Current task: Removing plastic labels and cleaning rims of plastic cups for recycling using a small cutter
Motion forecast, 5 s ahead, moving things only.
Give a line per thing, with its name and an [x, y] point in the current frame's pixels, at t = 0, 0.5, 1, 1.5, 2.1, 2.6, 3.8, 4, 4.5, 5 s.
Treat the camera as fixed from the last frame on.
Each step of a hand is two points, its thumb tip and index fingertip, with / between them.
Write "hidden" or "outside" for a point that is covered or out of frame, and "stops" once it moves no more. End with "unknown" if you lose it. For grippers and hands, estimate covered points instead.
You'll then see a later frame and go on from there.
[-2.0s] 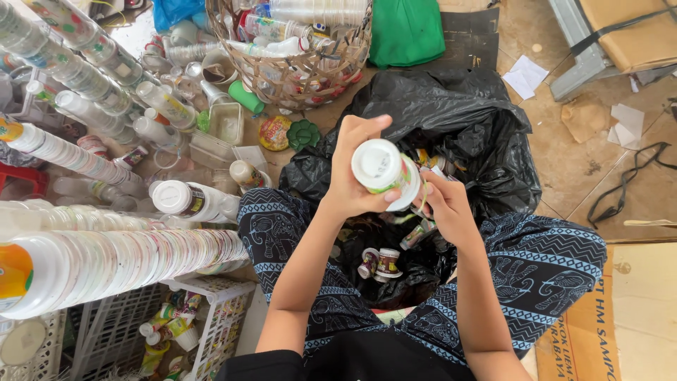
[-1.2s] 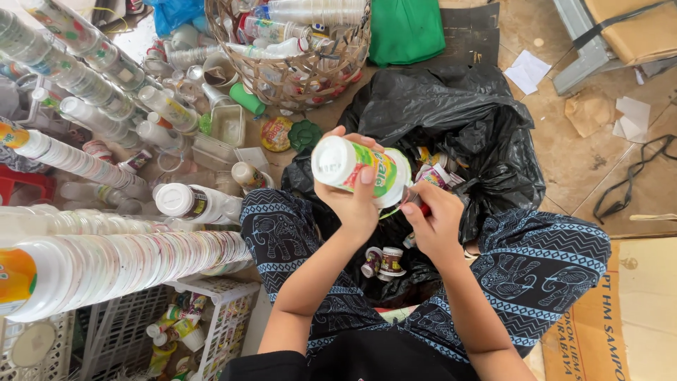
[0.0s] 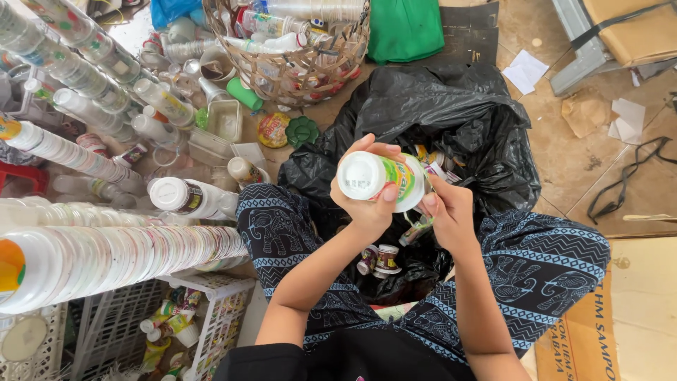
white plastic cup with green and red label: [381, 179] [387, 181] [399, 189] [399, 191] [399, 195] [389, 156] [360, 159] [368, 163] [353, 164] [338, 164]
red utility cutter: [429, 206] [429, 211] [434, 213] [435, 214] [434, 218] [424, 205] [419, 204] [419, 202] [416, 211] [408, 213]
left hand: [396, 186]/[368, 135] [406, 199]/[379, 130] [416, 217]/[419, 143] [406, 217]/[422, 149] [400, 223]/[427, 152] [374, 171]/[373, 120] [384, 149]/[337, 123] [395, 153]/[352, 127] [375, 156]/[335, 129] [358, 151]/[317, 127]
right hand: [423, 192]/[428, 213] [432, 194]/[427, 216] [442, 199]/[430, 222] [440, 199]/[413, 191] [438, 207]/[410, 210] [415, 190]/[417, 208] [404, 195]/[413, 205] [405, 191]/[416, 204] [399, 188]/[412, 206] [392, 185]/[402, 213]

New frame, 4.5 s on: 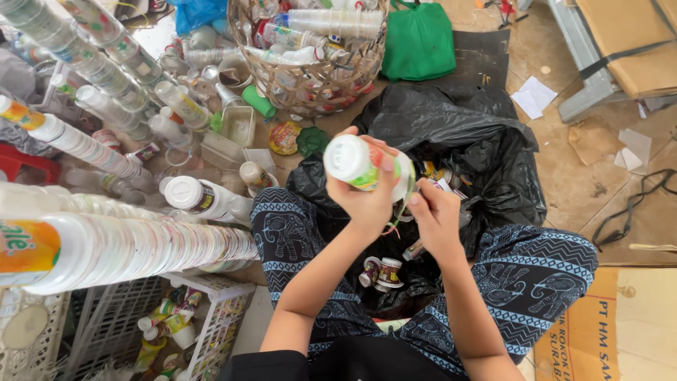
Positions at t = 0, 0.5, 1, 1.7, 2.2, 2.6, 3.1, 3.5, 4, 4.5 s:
white plastic cup with green and red label: [368, 167] [354, 166] [355, 169] [348, 169] [352, 167] [367, 171] [376, 172] [366, 168] [362, 167] [376, 173]
left hand: [390, 160]/[352, 132] [374, 154]/[335, 129] [378, 158]/[336, 131] [366, 159]/[326, 128] [369, 158]/[331, 126] [391, 163]/[353, 132] [401, 164]/[363, 128] [388, 162]/[352, 124] [385, 165]/[352, 120] [407, 190]/[395, 135]
right hand: [410, 193]/[421, 212] [403, 190]/[411, 218] [397, 185]/[408, 209] [401, 194]/[405, 212] [411, 193]/[412, 215] [416, 191]/[416, 215] [428, 188]/[421, 217] [418, 193]/[411, 219] [436, 190]/[409, 203] [414, 192]/[410, 182]

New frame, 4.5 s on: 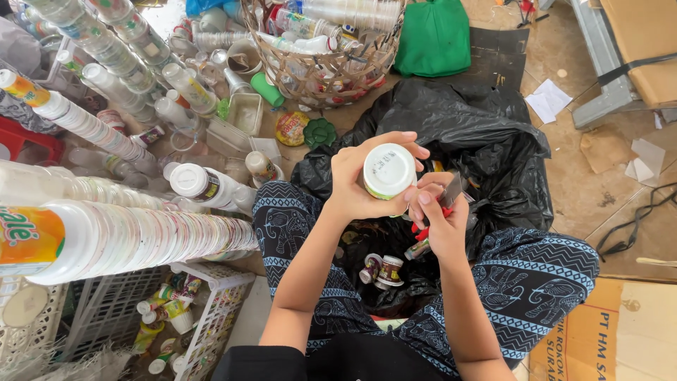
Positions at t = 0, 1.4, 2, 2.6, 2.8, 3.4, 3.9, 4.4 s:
white plastic cup with green and red label: [389, 173] [369, 179] [383, 170] [383, 169] [389, 175] [393, 168] [404, 160] [381, 131]
red utility cutter: [436, 215] [420, 217] [429, 215] [430, 214] [437, 213] [441, 215] [451, 214] [449, 205]
left hand: [420, 191]/[412, 134] [384, 179]/[351, 144] [386, 157]/[371, 131] [382, 156]/[369, 129] [393, 163]/[376, 132] [394, 160]/[384, 127] [426, 165]/[410, 119] [367, 119]/[384, 93]
right hand: [424, 193]/[421, 183] [415, 223]/[407, 218] [423, 215]/[421, 216] [423, 214]/[424, 218] [442, 205]/[435, 208] [456, 190]/[441, 201] [446, 195]/[439, 188] [428, 188]/[427, 189]

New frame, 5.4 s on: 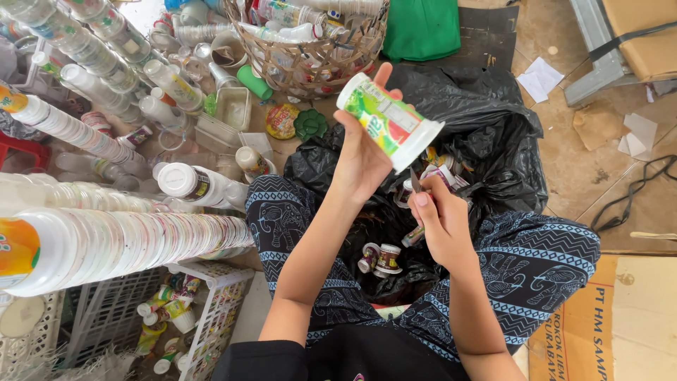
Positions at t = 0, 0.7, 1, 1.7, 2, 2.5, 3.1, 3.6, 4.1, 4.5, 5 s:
white plastic cup with green and red label: [387, 121] [376, 150] [372, 146] [379, 150] [378, 151] [383, 151] [397, 141] [383, 161] [378, 166] [393, 174] [445, 180]
red utility cutter: [420, 199] [412, 220] [414, 219] [436, 191] [438, 193] [448, 177] [439, 189] [441, 197] [448, 200] [449, 215] [474, 211]
left hand: [336, 113]/[385, 68] [317, 166]/[362, 82] [338, 142]/[342, 74] [351, 124]/[357, 117] [359, 122]/[353, 112] [374, 123]/[362, 122] [372, 119]/[388, 106] [356, 121]/[375, 122] [344, 129]/[366, 125] [350, 151]/[385, 129] [430, 189]/[460, 151]
right hand: [418, 194]/[414, 201] [394, 217]/[392, 207] [397, 219]/[400, 212] [413, 188]/[424, 179] [410, 188]/[423, 179] [421, 168]/[437, 165] [425, 184]/[425, 173] [413, 190]/[425, 177] [426, 198]/[428, 169] [439, 212]/[449, 175] [467, 207]/[491, 169]

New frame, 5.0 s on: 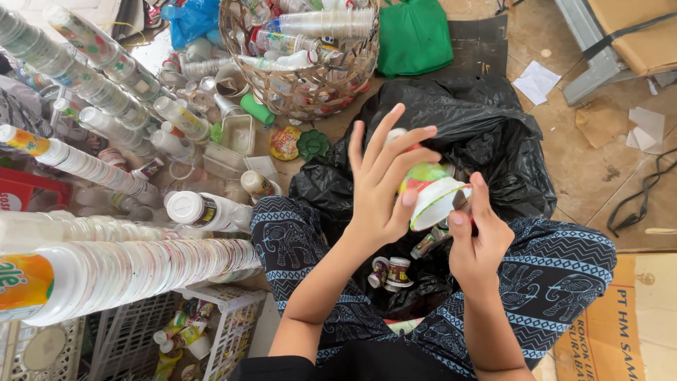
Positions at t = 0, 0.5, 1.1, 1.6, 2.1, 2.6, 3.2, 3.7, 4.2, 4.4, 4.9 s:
white plastic cup with green and red label: [427, 186] [426, 210] [425, 213] [428, 211] [440, 212] [434, 213] [427, 212] [427, 213] [428, 210] [428, 209] [420, 211]
red utility cutter: [464, 214] [459, 219] [459, 220] [464, 219] [468, 217] [492, 205] [464, 217] [464, 219] [463, 211] [490, 205] [463, 216]
left hand: [412, 196]/[441, 157] [408, 213]/[440, 183] [395, 215]/[448, 176] [408, 220]/[451, 181] [428, 225]/[453, 189] [406, 217]/[445, 187] [398, 211]/[442, 180] [398, 212]/[442, 183] [407, 204]/[442, 179] [407, 195]/[436, 180] [401, 197]/[434, 182]
right hand: [457, 211]/[477, 172] [456, 219]/[459, 178] [451, 220]/[456, 182] [456, 221]/[464, 186] [459, 220]/[482, 175] [502, 199]/[512, 148] [457, 216]/[453, 186] [458, 219]/[453, 189] [462, 209]/[451, 176] [496, 205]/[494, 167] [455, 215]/[450, 184]

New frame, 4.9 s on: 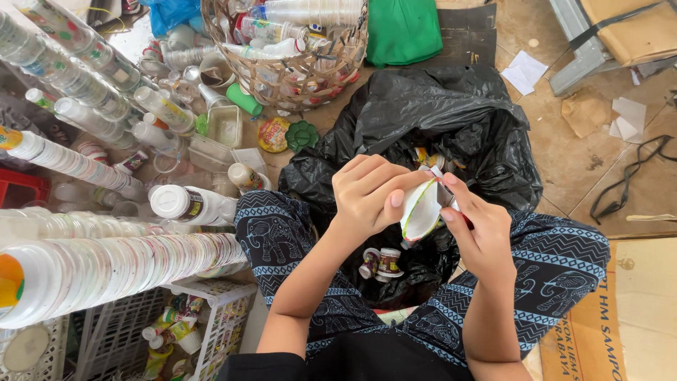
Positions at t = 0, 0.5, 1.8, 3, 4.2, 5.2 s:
white plastic cup with green and red label: [415, 205] [412, 206] [395, 210] [401, 194] [392, 196] [396, 190]
red utility cutter: [457, 210] [453, 208] [455, 203] [449, 190] [471, 208] [465, 209]
left hand: [396, 191]/[428, 175] [393, 192]/[425, 175] [405, 179]/[397, 189] [417, 161]/[397, 181] [405, 232]/[416, 165] [418, 210]/[418, 150]
right hand: [449, 208]/[444, 177] [449, 204]/[436, 177] [424, 188]/[432, 188] [424, 181]/[427, 182] [438, 202]/[438, 198] [431, 199]/[431, 187]

